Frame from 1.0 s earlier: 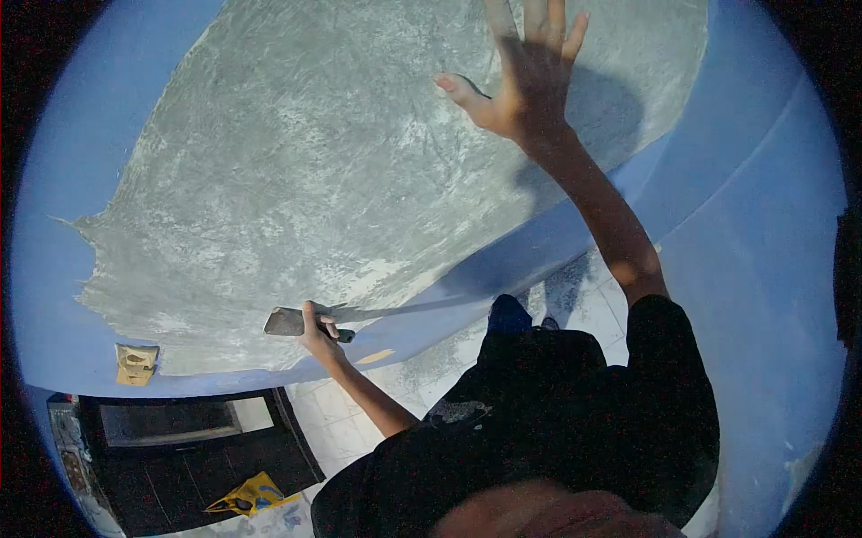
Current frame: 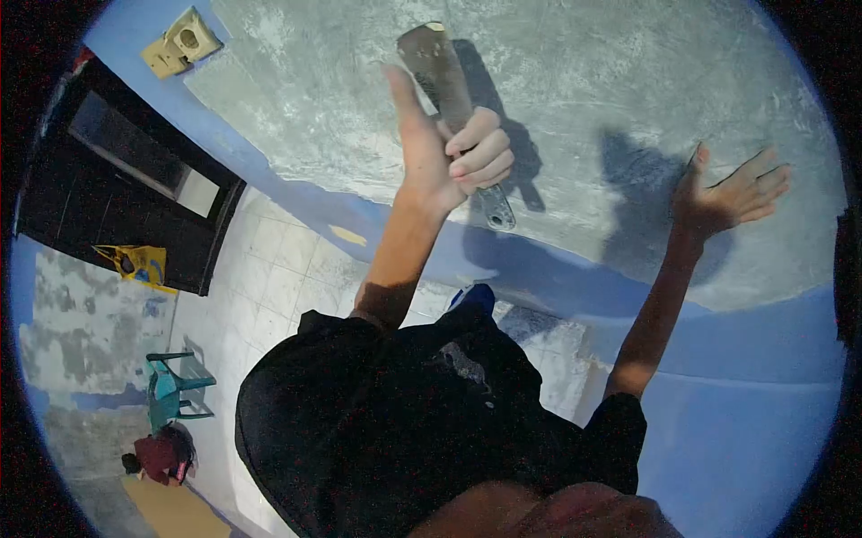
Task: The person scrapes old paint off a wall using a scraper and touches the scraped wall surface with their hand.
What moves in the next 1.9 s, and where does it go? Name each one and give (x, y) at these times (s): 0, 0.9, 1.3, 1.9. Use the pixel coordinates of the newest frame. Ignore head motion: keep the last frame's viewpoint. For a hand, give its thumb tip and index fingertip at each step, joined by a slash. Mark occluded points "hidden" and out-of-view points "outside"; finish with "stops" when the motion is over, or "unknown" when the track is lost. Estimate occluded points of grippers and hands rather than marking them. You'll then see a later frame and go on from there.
metal paint scraper: (455, 118) (475, 140) (468, 148) (489, 214)
left hand: (370, 78)/(438, 149) (377, 98)/(567, 119) (367, 103)/(573, 116) (503, 208)/(514, 230)
right hand: (698, 137)/(768, 148) (700, 148)/(768, 154) (704, 165)/(765, 166) (662, 210)/(709, 215)

